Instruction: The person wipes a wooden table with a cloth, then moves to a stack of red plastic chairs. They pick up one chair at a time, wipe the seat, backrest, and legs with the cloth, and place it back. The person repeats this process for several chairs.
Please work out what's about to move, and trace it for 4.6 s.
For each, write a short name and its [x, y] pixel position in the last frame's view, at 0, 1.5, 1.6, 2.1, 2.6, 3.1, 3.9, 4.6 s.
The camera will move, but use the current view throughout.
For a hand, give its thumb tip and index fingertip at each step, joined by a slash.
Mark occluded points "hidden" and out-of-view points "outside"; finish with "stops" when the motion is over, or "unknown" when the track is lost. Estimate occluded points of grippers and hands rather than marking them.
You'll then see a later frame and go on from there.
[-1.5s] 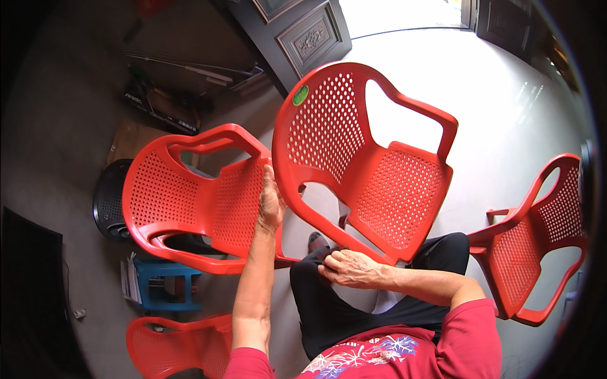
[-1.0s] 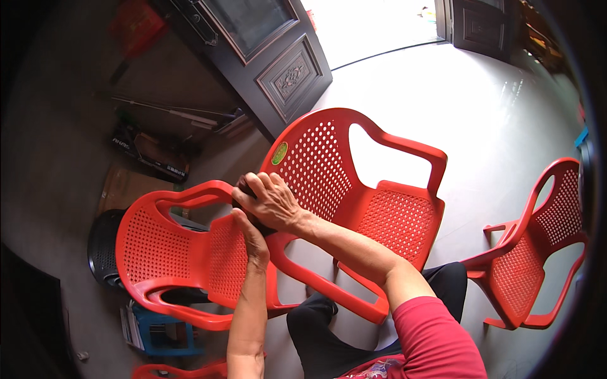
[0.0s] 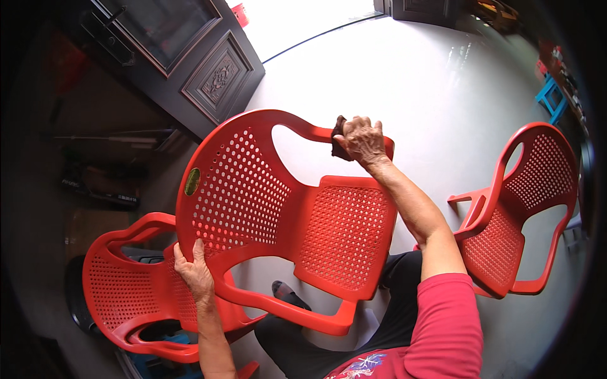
dark brown cloth: [341, 138] [370, 179] [372, 179] [303, 190] [308, 259] [239, 222] [291, 201] [288, 171]
right hand: [337, 138]/[350, 127] [376, 183]/[390, 172] [377, 186]/[389, 173] [305, 205]/[307, 186] [323, 261]/[321, 251] [242, 234]/[241, 216] [296, 205]/[298, 197] [288, 163]/[294, 156]

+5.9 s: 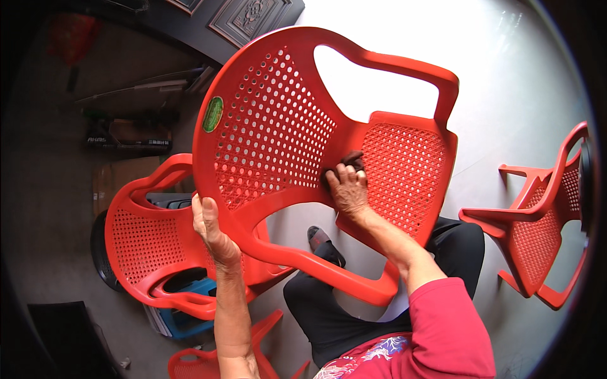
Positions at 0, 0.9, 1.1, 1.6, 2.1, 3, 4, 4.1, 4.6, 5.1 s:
red plastic armchair: [332, 159] [334, 154] [335, 154] [342, 167] [341, 165] [346, 151] [364, 208] [392, 209] [402, 188] [405, 188]
dark brown cloth: [348, 165] [256, 100] [264, 78] [243, 221] [364, 285] [436, 176] [426, 203] [464, 179] [437, 122] [443, 109]
left hand: [201, 199]/[213, 186] [205, 197]/[215, 186] [208, 195]/[219, 185] [212, 184]/[219, 180] [211, 176]/[207, 170] [201, 217]/[202, 217] [380, 184]/[370, 181] [383, 180]/[371, 181] [377, 199]/[369, 202] [387, 216]/[382, 222]
right hand: [334, 183]/[330, 173] [231, 109]/[234, 95] [253, 73]/[267, 61] [245, 238]/[242, 228] [365, 301]/[366, 285] [425, 176]/[426, 166] [418, 213]/[428, 195] [460, 182]/[461, 172] [438, 121]/[436, 105] [445, 112]/[442, 106]

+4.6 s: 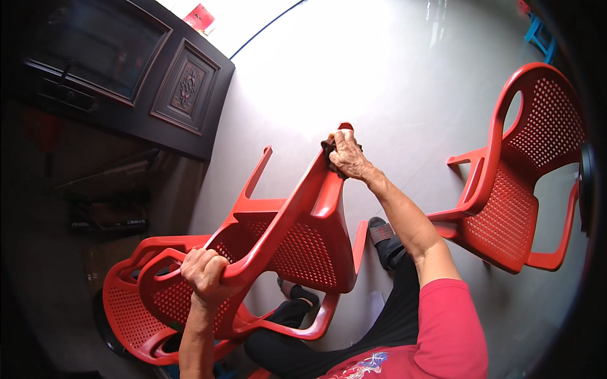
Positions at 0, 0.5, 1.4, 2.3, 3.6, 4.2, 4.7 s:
red plastic armchair: [261, 248] [260, 249] [274, 270] [267, 297] [264, 295] [249, 303] [258, 292]
dark brown cloth: [332, 154] [346, 134] [342, 140] [292, 233] [323, 208] [358, 277] [359, 316]
left hand: [239, 263]/[223, 269] [250, 275]/[233, 283] [275, 306]/[257, 316] [272, 278]/[260, 255] [291, 266]/[279, 253] [186, 318]/[182, 291] [172, 278]/[177, 288]
right hand: [331, 154]/[328, 137] [347, 137]/[344, 131] [341, 143]/[345, 142] [295, 265]/[290, 254] [312, 267]/[304, 255] [348, 293]/[365, 282] [351, 339]/[364, 330]

